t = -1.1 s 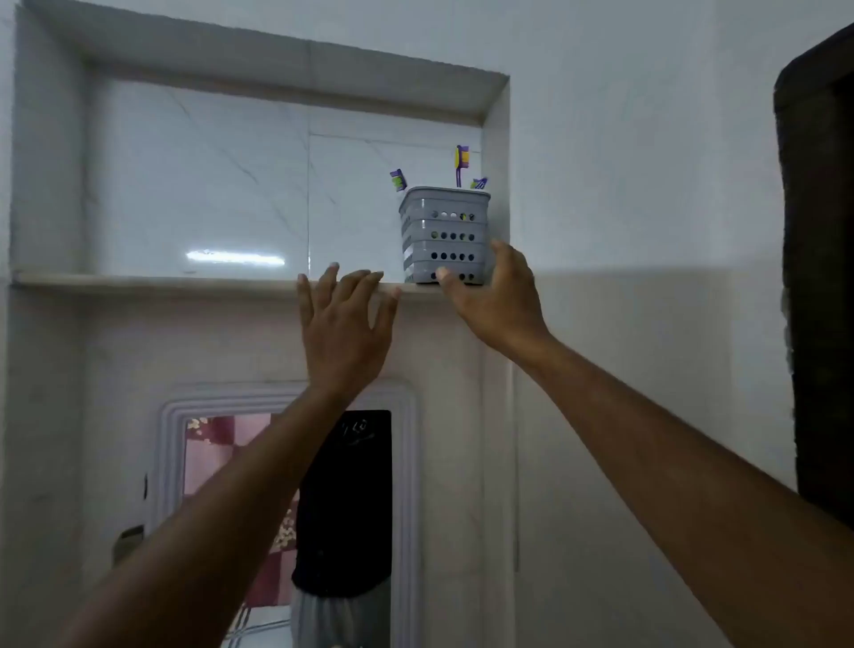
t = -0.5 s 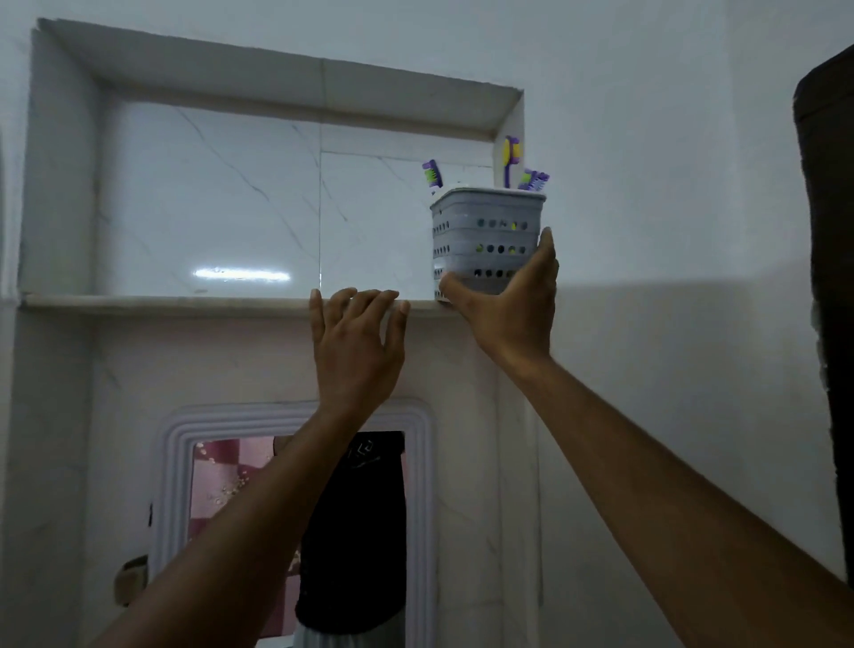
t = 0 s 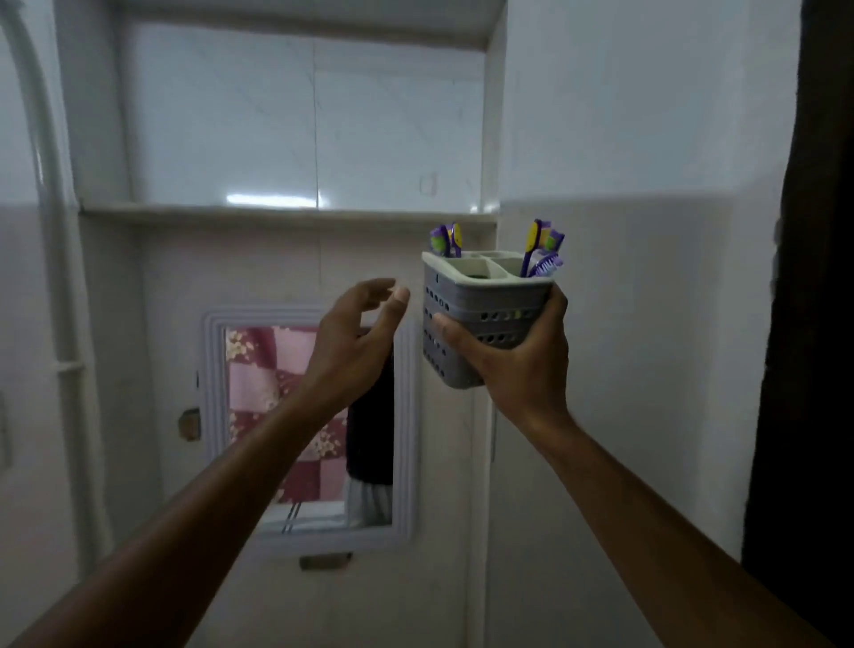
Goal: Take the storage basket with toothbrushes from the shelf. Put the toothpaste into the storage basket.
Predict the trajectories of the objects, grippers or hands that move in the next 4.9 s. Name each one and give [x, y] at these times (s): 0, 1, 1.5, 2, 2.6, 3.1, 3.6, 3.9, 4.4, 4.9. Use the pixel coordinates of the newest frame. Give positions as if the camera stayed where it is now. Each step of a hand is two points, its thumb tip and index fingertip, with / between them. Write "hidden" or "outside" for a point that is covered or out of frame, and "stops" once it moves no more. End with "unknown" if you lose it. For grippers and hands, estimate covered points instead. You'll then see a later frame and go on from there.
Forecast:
grey perforated toothbrush basket: [483, 318] outside outside outside outside outside outside stops
purple and red toothpaste tube with white cap: hidden outside outside outside [351, 641] outside outside stops
left hand: [402, 293]/[396, 280] outside outside outside outside/[346, 624] outside outside outside outside outside
right hand: [438, 318]/[528, 272] outside outside outside outside outside outside outside outside outside

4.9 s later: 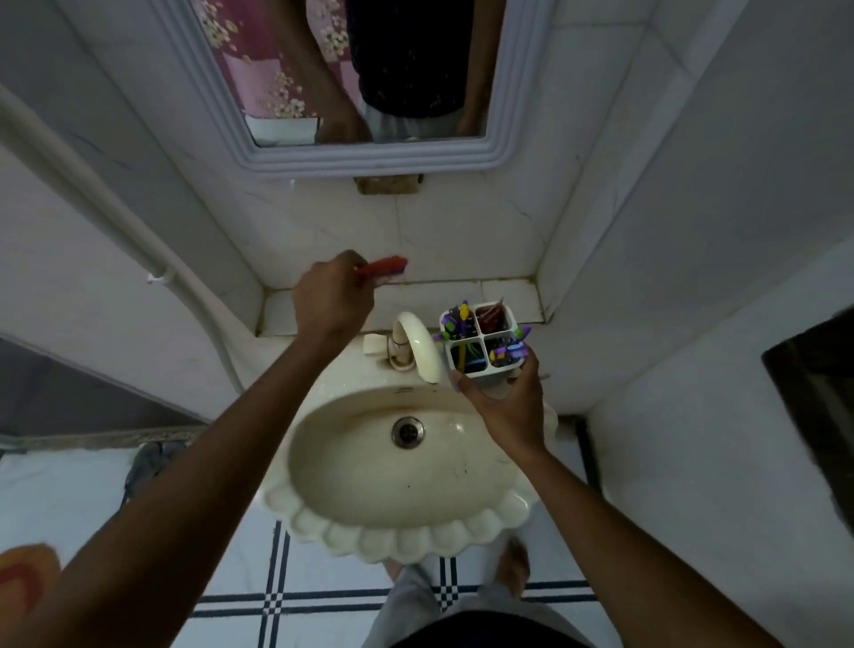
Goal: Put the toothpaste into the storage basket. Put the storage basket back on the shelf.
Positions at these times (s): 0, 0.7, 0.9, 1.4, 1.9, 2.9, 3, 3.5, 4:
orange-red toothpaste tube: [378, 269] [474, 337] [473, 354] [475, 363] [468, 354] hidden hidden hidden hidden
left hand: [373, 275]/[362, 268] [468, 323]/[467, 311] [464, 330]/[468, 323] [479, 355]/[469, 349] [411, 298]/[413, 300] unknown

